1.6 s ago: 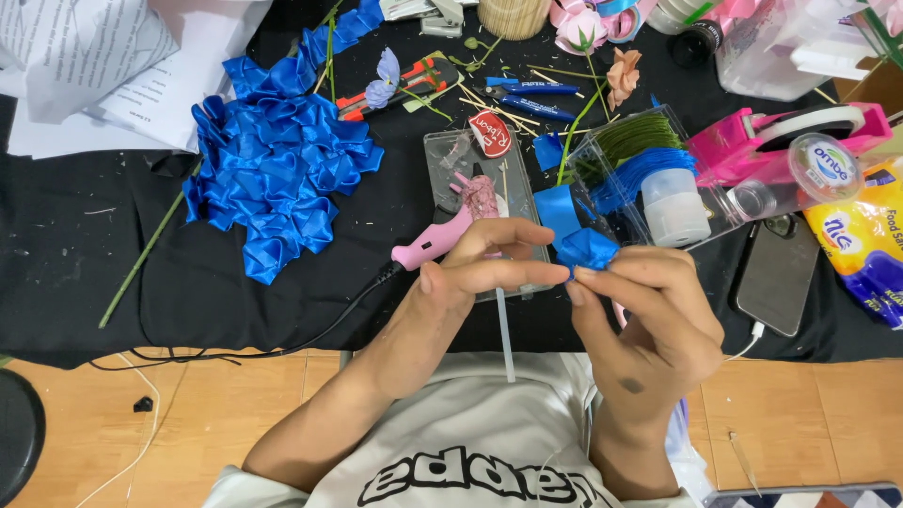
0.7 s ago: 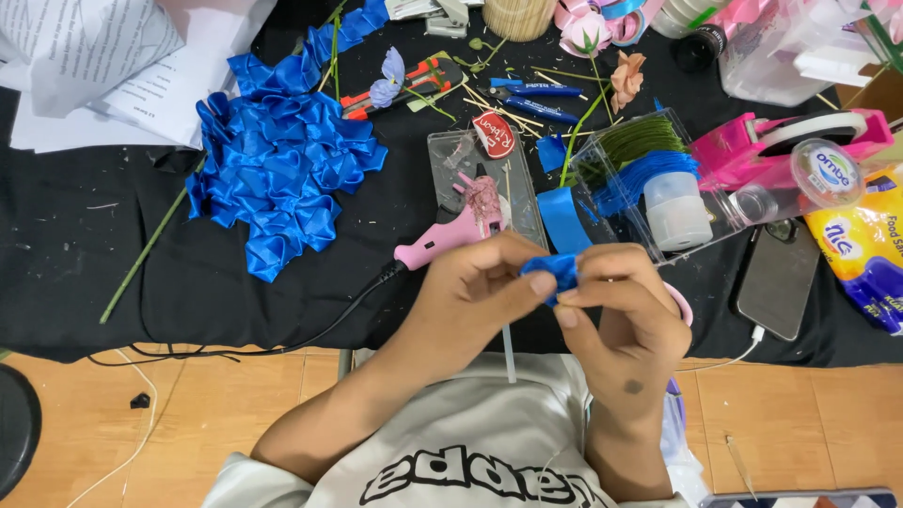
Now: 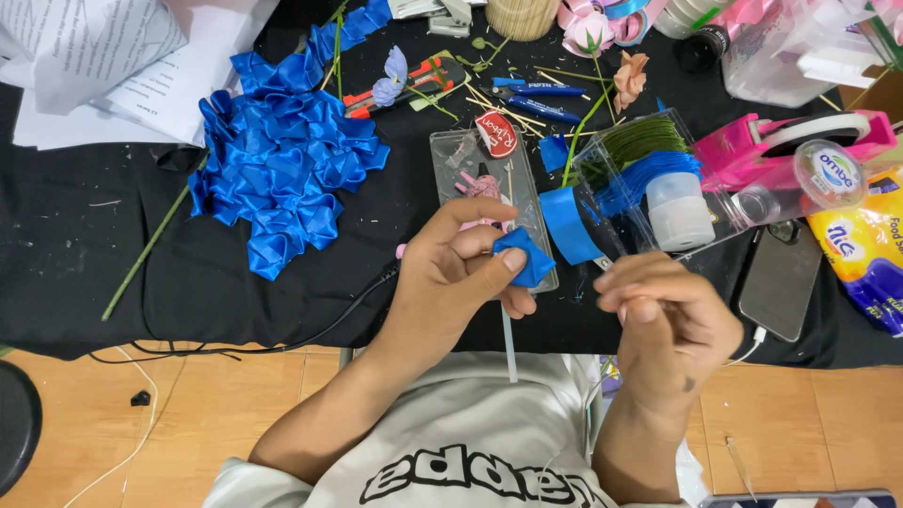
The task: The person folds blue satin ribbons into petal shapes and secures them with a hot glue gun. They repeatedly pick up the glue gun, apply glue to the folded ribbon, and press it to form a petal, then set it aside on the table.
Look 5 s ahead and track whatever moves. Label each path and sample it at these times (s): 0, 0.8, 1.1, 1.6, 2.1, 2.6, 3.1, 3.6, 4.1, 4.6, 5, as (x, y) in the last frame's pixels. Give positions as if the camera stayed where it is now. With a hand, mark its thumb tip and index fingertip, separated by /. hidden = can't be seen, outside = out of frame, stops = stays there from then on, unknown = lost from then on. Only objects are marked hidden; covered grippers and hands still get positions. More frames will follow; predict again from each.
pink-handled scissors: (605, 264) (605, 264) (605, 264) (620, 275) (640, 286) (656, 304) (583, 323) (574, 324) (569, 321) (558, 326) (569, 332)
folded blue ribbon petal: (525, 257) (514, 261) (511, 257) (507, 246) (516, 252) (505, 252) (514, 266) (527, 270) (522, 271) (502, 262) (495, 261)
left hand: (516, 258)/(514, 220) (530, 279)/(487, 230) (524, 265)/(516, 274) (513, 257)/(511, 237) (522, 259)/(522, 244) (513, 257)/(523, 251) (520, 274)/(538, 275) (539, 277)/(539, 279) (535, 279)/(528, 284) (515, 267)/(508, 277) (508, 266)/(504, 274)
right hand: (636, 295)/(626, 295) (583, 295)/(603, 275) (613, 297)/(609, 293) (650, 310)/(647, 281) (676, 331)/(664, 290) (638, 376)/(668, 297) (576, 395)/(587, 321) (564, 390)/(574, 320) (553, 387)/(572, 315) (553, 395)/(560, 322) (574, 402)/(577, 331)

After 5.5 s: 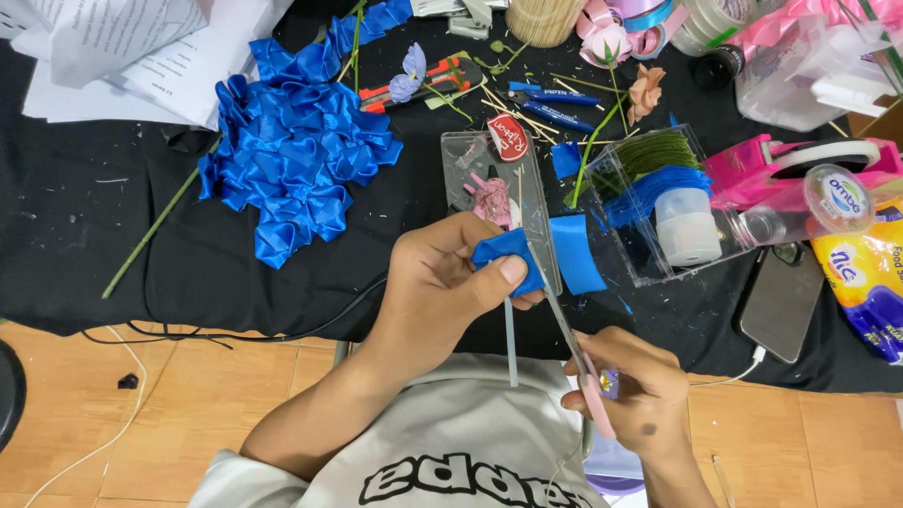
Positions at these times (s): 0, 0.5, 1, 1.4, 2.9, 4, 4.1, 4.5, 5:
pink hot glue gun: (491, 206) (491, 206) (491, 206) (491, 206) (450, 167) (496, 259) (498, 261) (502, 256) (507, 253)
pink-handled scissors: (569, 336) (561, 335) (610, 310) (656, 316) (686, 287) stops
folded blue ribbon petal: (508, 260) (514, 259) (490, 232) hidden hidden hidden hidden hidden hidden
blue satin ribbon piece: (576, 254) (576, 254) (576, 254) (576, 254) (648, 249) (604, 240) stops
left hand: (521, 266)/(507, 277) (526, 264)/(513, 274) (486, 241)/(493, 235) (303, 122)/(303, 96) (448, 220)/(432, 225) (491, 294)/(492, 234) (492, 293)/(489, 235) (492, 286)/(490, 225) (498, 282)/(497, 225)
right hand: (562, 400)/(578, 337) (546, 397)/(569, 333) (612, 378)/(621, 313) (677, 375)/(706, 334) (667, 227)/(726, 170) (586, 266)/(592, 228) (586, 269)/(584, 251) (581, 266)/(601, 212) (578, 268)/(601, 214)

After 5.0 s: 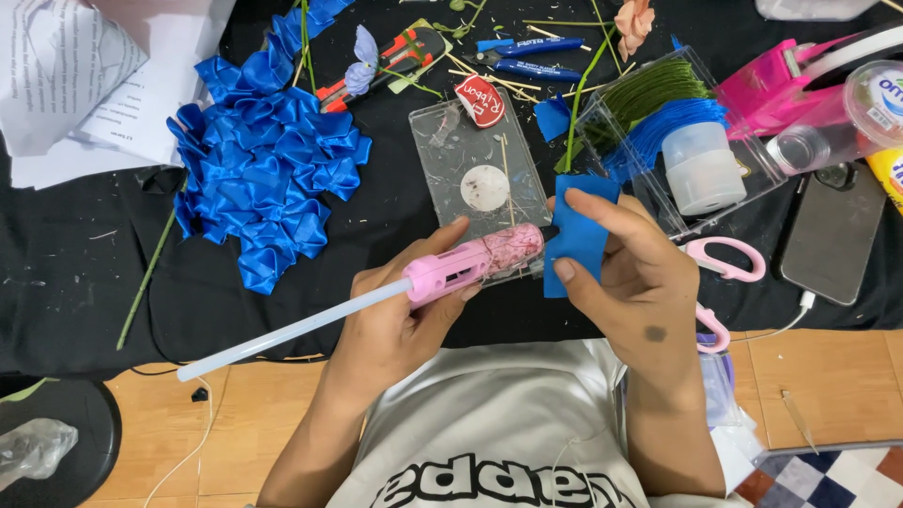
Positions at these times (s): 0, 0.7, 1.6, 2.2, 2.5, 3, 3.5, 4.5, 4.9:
pink hot glue gun: (466, 264) (466, 274) (473, 226) (456, 238) stops
blue satin ribbon piece: (578, 236) (588, 223) (581, 234) (577, 231) (591, 242) (597, 246) (595, 250) (580, 262) (577, 264)
left hand: (473, 287)/(461, 227) (471, 290)/(464, 235) (442, 251)/(456, 188) (501, 284)/(530, 268) (531, 309)/(534, 297) (540, 297)/(537, 273) (542, 294)/(538, 294) (543, 312)/(530, 270) (536, 308)/(522, 253)
right hand: (557, 260)/(574, 195) (565, 255)/(592, 185) (591, 254)/(598, 197) (559, 258)/(584, 198) (596, 275)/(604, 214) (567, 282)/(602, 236) (563, 287)/(592, 244) (561, 304)/(580, 258) (548, 311)/(578, 259)

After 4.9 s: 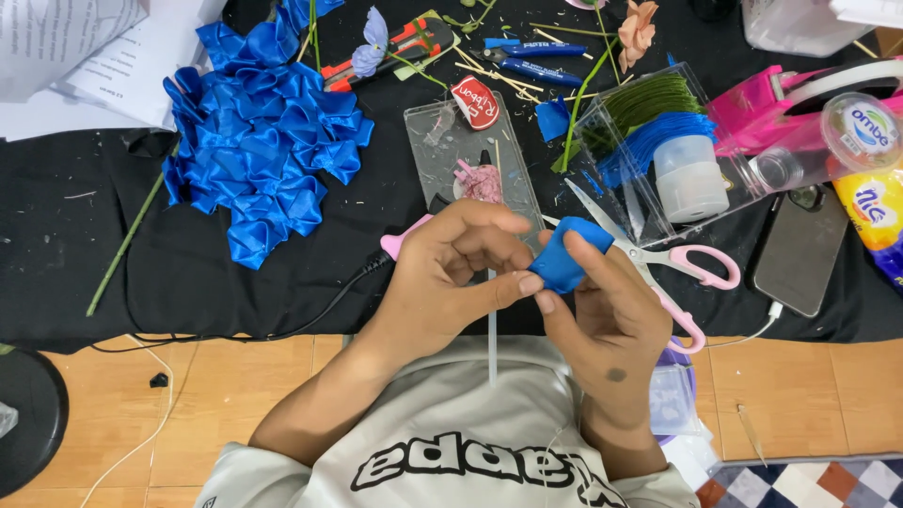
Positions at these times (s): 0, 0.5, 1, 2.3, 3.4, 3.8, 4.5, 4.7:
blue satin ribbon piece: (567, 254) (609, 241) (576, 248) (528, 279) (530, 264) (536, 272) (540, 284) (565, 276)
left hand: (533, 283)/(523, 228) (439, 226)/(463, 236) (531, 262)/(545, 240) (518, 257)/(538, 249) (528, 276)/(531, 212) (534, 284)/(540, 222) (522, 296)/(553, 189) (541, 308)/(553, 172)
right hand: (541, 292)/(575, 240) (578, 271)/(628, 223) (541, 298)/(606, 242) (545, 296)/(577, 295) (566, 302)/(553, 302) (544, 305)/(555, 298) (542, 297)/(559, 283) (568, 293)/(590, 284)

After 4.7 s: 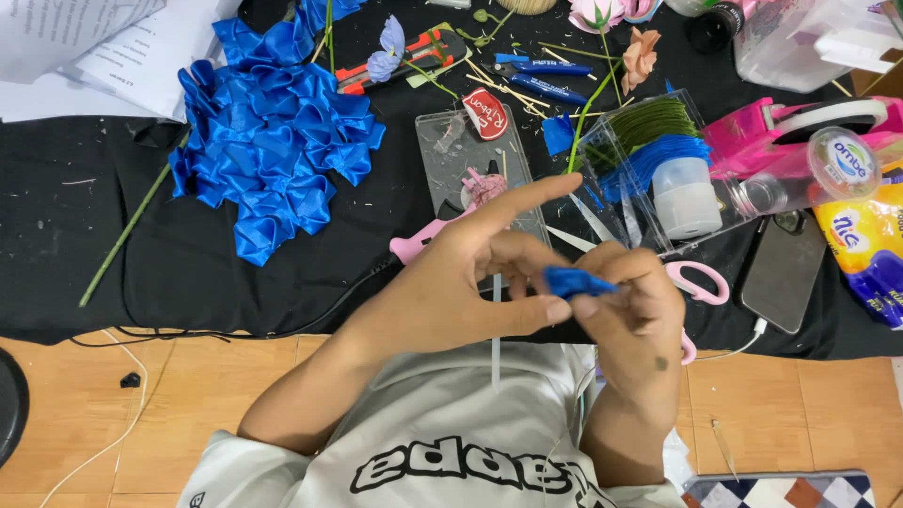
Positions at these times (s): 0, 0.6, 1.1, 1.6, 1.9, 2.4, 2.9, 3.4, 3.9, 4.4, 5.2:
blue satin ribbon piece: (577, 282) (557, 292) (562, 281) (561, 281) (564, 281) (564, 279) (565, 271) (467, 229) hidden hidden hidden
left hand: (564, 310)/(576, 181) (532, 311)/(530, 308) (547, 301)/(553, 302) (546, 298)/(541, 305) (553, 302)/(555, 303) (551, 300)/(556, 298) (530, 286)/(532, 245) (440, 235)/(448, 227) (270, 158)/(279, 141) (147, 145)/(215, 200) (453, 236)/(456, 196)
right hand: (581, 299)/(601, 292) (573, 307)/(573, 302) (564, 301)/(564, 296) (560, 300)/(559, 296) (559, 299)/(561, 307) (564, 299)/(557, 307) (554, 288)/(554, 286) (575, 297)/(592, 265) (730, 308)/(696, 324) (829, 347)/(771, 341) (721, 141)/(693, 124)

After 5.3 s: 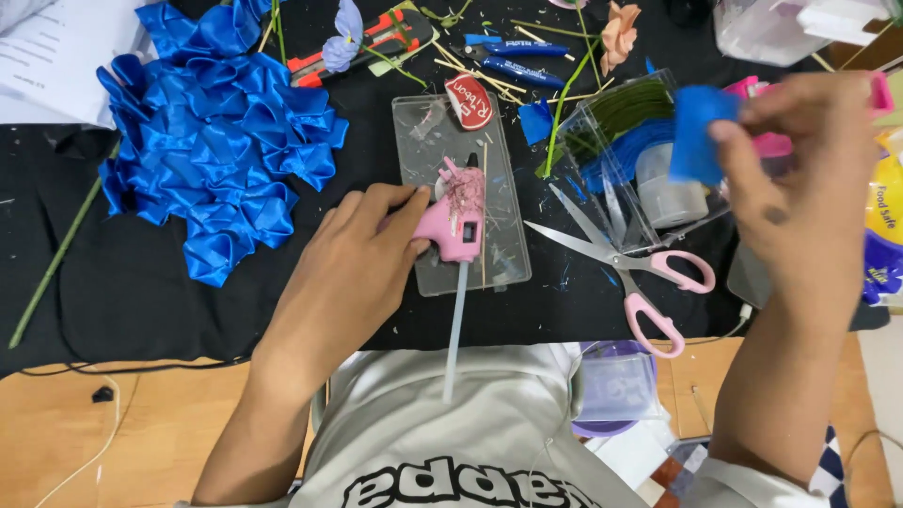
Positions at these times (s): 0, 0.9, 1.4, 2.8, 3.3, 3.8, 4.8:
pink hot glue gun: (451, 220) (442, 244) (496, 281) (508, 275) (509, 271) (507, 283) (497, 261)
blue satin ribbon piece: (701, 134) (615, 269) (611, 265) (612, 256) (610, 255) (614, 245) (625, 248)
left hand: (418, 242)/(427, 197) (431, 291)/(426, 262) (471, 313)/(466, 283) (477, 299)/(478, 275) (480, 293)/(478, 262) (474, 299)/(473, 266) (444, 269)/(466, 234)
right hand: (725, 119)/(771, 106) (613, 269)/(640, 263) (630, 241)/(714, 272) (590, 271)/(608, 221) (588, 270)/(603, 220) (585, 268)/(611, 214) (610, 274)/(628, 222)

